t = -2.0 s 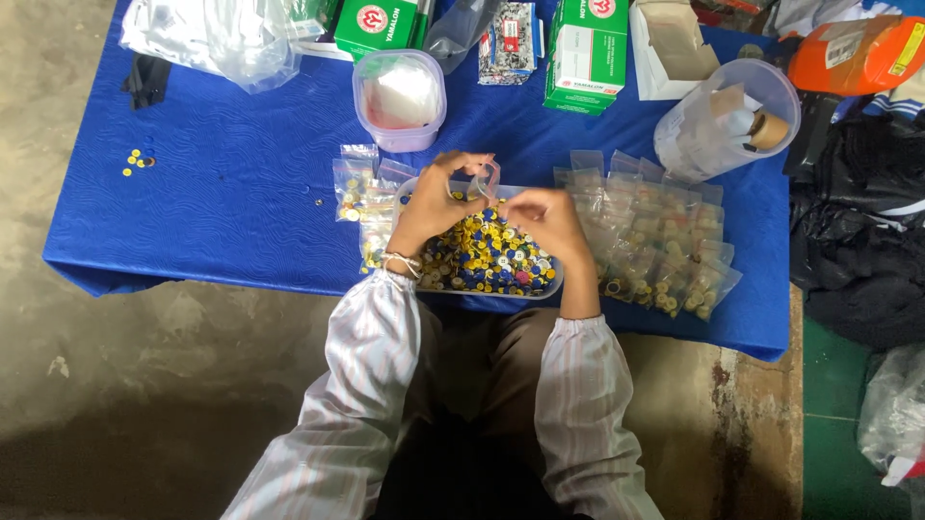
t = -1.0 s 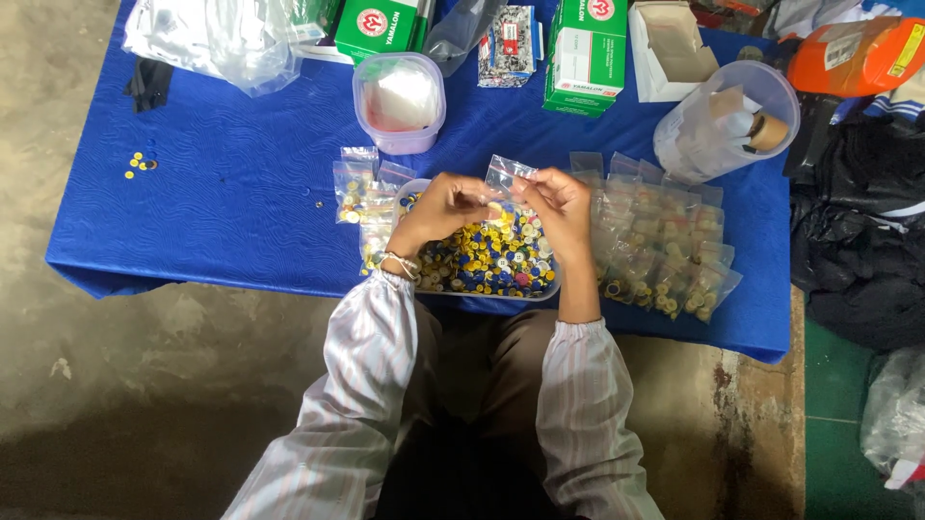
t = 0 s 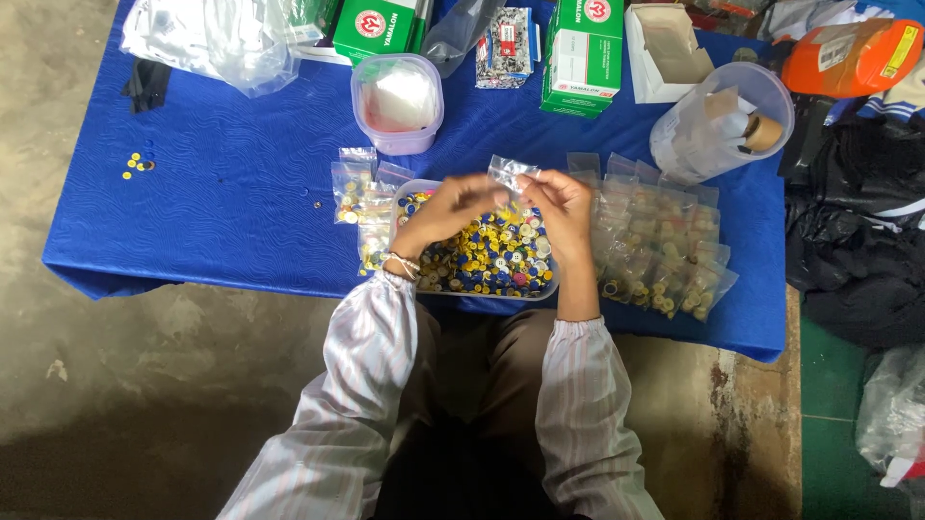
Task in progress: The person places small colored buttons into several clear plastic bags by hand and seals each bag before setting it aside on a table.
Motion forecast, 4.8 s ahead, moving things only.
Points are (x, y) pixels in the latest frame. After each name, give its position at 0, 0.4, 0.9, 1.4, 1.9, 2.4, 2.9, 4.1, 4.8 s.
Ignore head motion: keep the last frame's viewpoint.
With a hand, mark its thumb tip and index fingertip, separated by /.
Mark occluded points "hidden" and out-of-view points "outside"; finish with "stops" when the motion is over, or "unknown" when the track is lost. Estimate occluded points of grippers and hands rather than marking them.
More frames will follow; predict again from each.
small clear zip bag of buttons: (507, 188) (496, 198) (497, 197) (502, 198) (496, 191) (343, 191) (347, 212) hidden (350, 213)
left hand: (506, 198)/(516, 192) (498, 185)/(500, 184) (496, 183)/(496, 183) (501, 188)/(502, 181) (486, 176)/(492, 171) (324, 173)/(323, 173) (340, 194)/(332, 192) (373, 92)/(377, 94) (487, 187)/(482, 187)
right hand: (519, 181)/(520, 175) (510, 188)/(511, 184) (513, 191)/(511, 186) (512, 187)/(512, 183) (517, 181)/(516, 178) (521, 178)/(524, 166) (528, 175)/(531, 165) (504, 214)/(509, 193) (511, 194)/(506, 192)

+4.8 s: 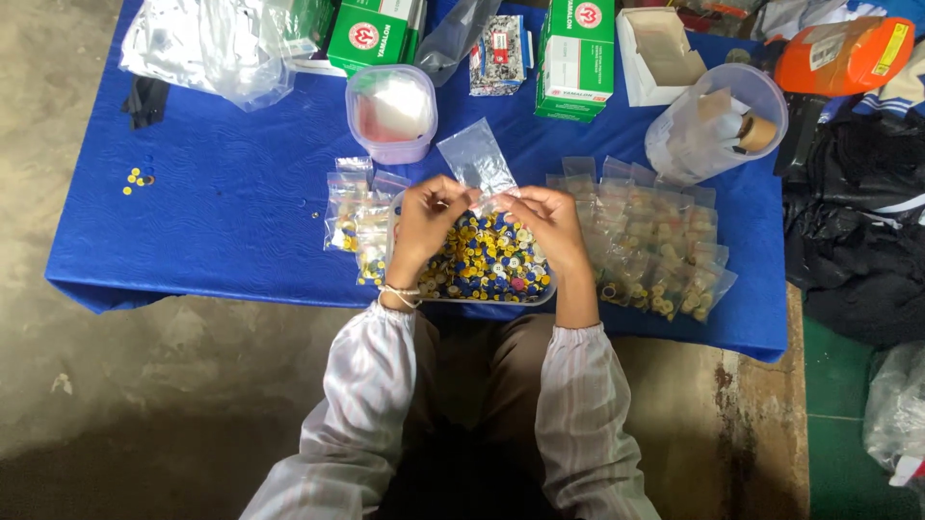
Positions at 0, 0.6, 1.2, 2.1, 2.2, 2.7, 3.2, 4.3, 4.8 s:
small clear zip bag: (477, 162) (485, 209) (482, 198) (478, 200) (479, 200) (472, 192) (480, 207) (448, 189) (446, 194)
left hand: (479, 194)/(474, 194) (495, 217)/(492, 219) (485, 217)/(487, 215) (479, 220)/(466, 219) (477, 217)/(465, 218) (468, 206)/(461, 211) (483, 223)/(491, 161) (464, 205)/(443, 174) (458, 203)/(444, 184)
right hand: (503, 199)/(498, 198) (493, 205)/(495, 210) (498, 209)/(494, 205) (485, 211)/(484, 205) (486, 211)/(485, 204) (492, 203)/(479, 194) (481, 216)/(477, 203) (482, 245)/(486, 235) (468, 242)/(466, 234)

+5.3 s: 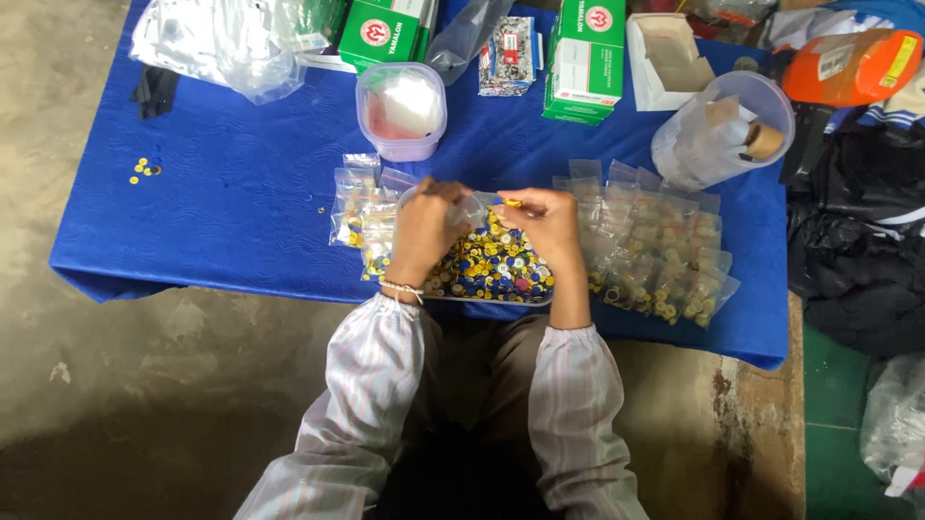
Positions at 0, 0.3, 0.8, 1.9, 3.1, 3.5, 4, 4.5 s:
small clear zip bag: (467, 212) (477, 217) (479, 214) (482, 214) (447, 174) (457, 184) (461, 202) (474, 214)
pinch of small colored buttons: hidden hidden hidden hidden hidden (478, 231) (496, 218) (496, 209)
left hand: (466, 226)/(470, 199) (477, 234)/(478, 206) (473, 236)/(478, 203) (482, 240)/(480, 206) (459, 180)/(431, 156) (474, 183)/(456, 158) (467, 218)/(464, 188) (473, 237)/(475, 204)
right hand: (498, 212)/(500, 192) (493, 215)/(493, 194) (493, 214)/(490, 199) (498, 212)/(493, 200) (442, 241)/(436, 226) (474, 243)/(474, 235) (494, 231)/(491, 216) (497, 209)/(492, 195)

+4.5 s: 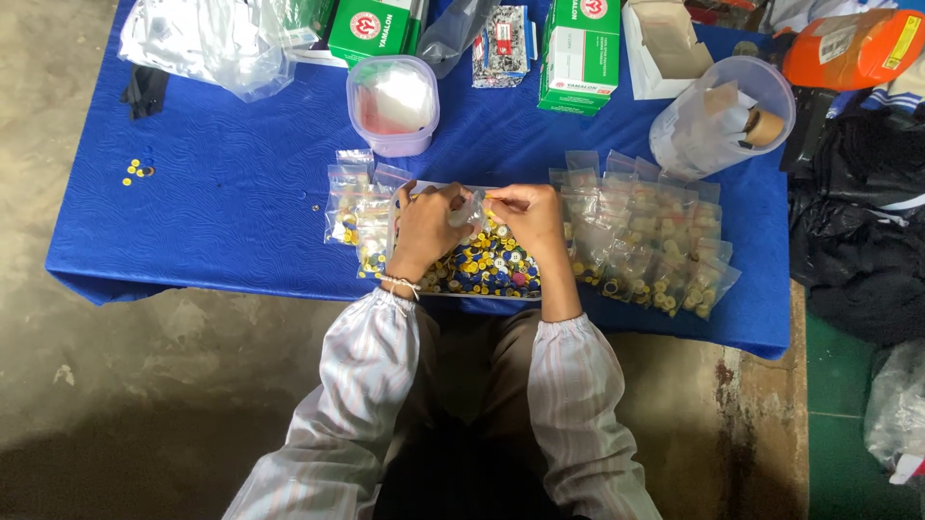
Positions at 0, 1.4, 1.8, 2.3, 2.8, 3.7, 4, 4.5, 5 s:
small clear zip bag: (468, 209) (473, 209) (474, 207) (485, 206) (480, 204) (448, 174) (442, 177) (456, 202) (474, 215)
pinch of white and yellow buttons: hidden hidden hidden hidden hidden hidden (462, 230) (492, 205) (490, 196)
left hand: (468, 232)/(468, 199) (471, 226)/(471, 202) (476, 226)/(476, 196) (477, 222)/(479, 191) (486, 222)/(484, 187) (457, 184)/(441, 164) (450, 181)/(439, 159) (454, 215)/(457, 187) (476, 231)/(479, 202)
right hand: (491, 204)/(486, 189) (490, 209)/(481, 192) (497, 205)/(481, 189) (491, 204)/(490, 189) (498, 201)/(496, 190) (457, 248)/(455, 235) (458, 243)/(457, 229) (491, 216)/(489, 204) (483, 199)/(484, 186)

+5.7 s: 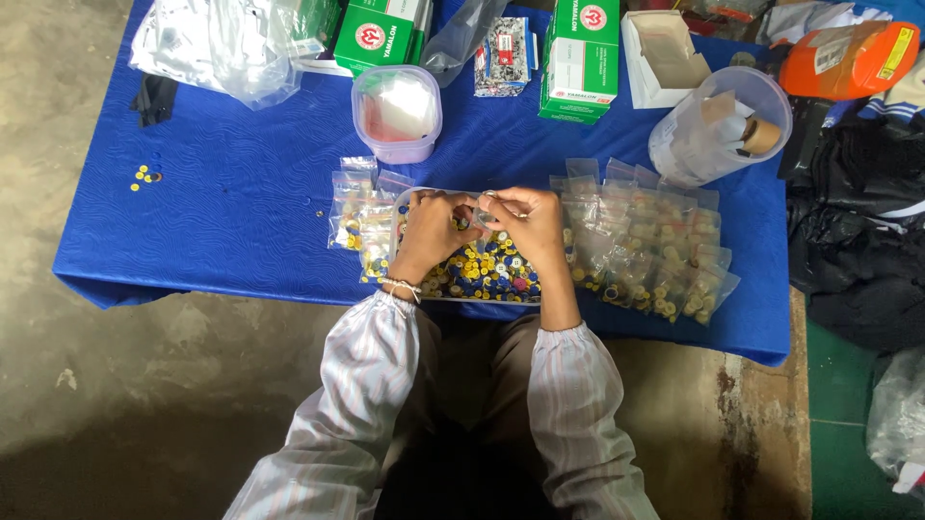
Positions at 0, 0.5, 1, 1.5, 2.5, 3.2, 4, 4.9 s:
small clear zip bag: (477, 218) (476, 214) (477, 211) (457, 194) (455, 191) (456, 200) (473, 215) (472, 214)
pinch of blue and white buttons: hidden hidden hidden hidden (482, 232) (501, 211) (488, 203) hidden
left hand: (478, 236)/(482, 207) (477, 232)/(477, 201) (479, 227)/(483, 196) (463, 198)/(457, 172) (467, 199)/(452, 170) (460, 211)/(458, 182) (471, 229)/(475, 198) (471, 228)/(472, 198)
right hand: (485, 204)/(484, 193) (486, 216)/(488, 200) (492, 205)/(484, 195) (508, 204)/(501, 201) (477, 240)/(476, 231) (497, 220)/(502, 205) (483, 208)/(488, 193) (485, 205)/(479, 192)

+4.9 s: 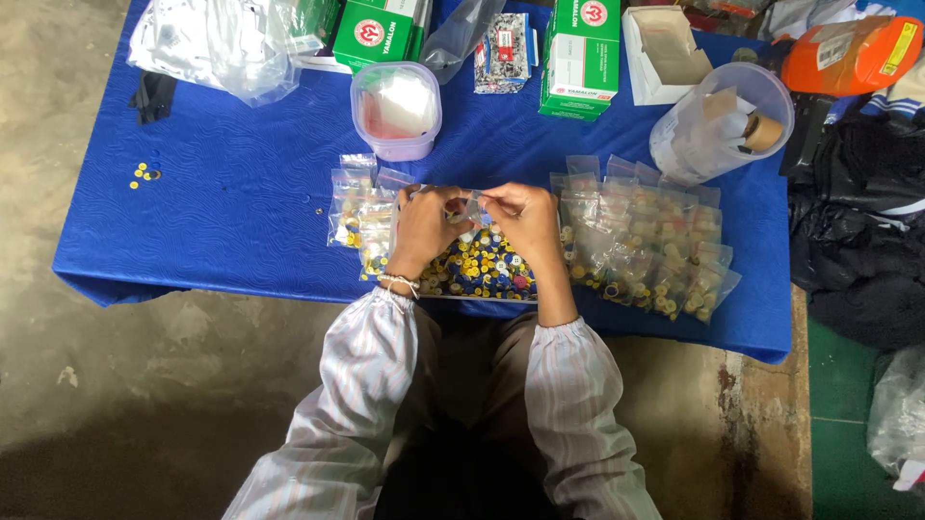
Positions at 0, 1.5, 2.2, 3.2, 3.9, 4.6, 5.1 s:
small clear zip bag: (471, 211) (482, 177) (491, 192) (490, 202) (486, 209) (477, 206) (492, 192)
left hand: (470, 225)/(471, 195) (485, 197)/(483, 180) (490, 221)/(493, 206) (482, 196)/(489, 186) (472, 201)/(475, 202) (464, 191)/(468, 195) (479, 214)/(480, 209)
right hand: (484, 202)/(478, 189) (482, 211)/(486, 190) (503, 182)/(500, 180) (503, 193)/(499, 190) (493, 198)/(489, 199) (484, 195)/(483, 201) (508, 176)/(504, 176)

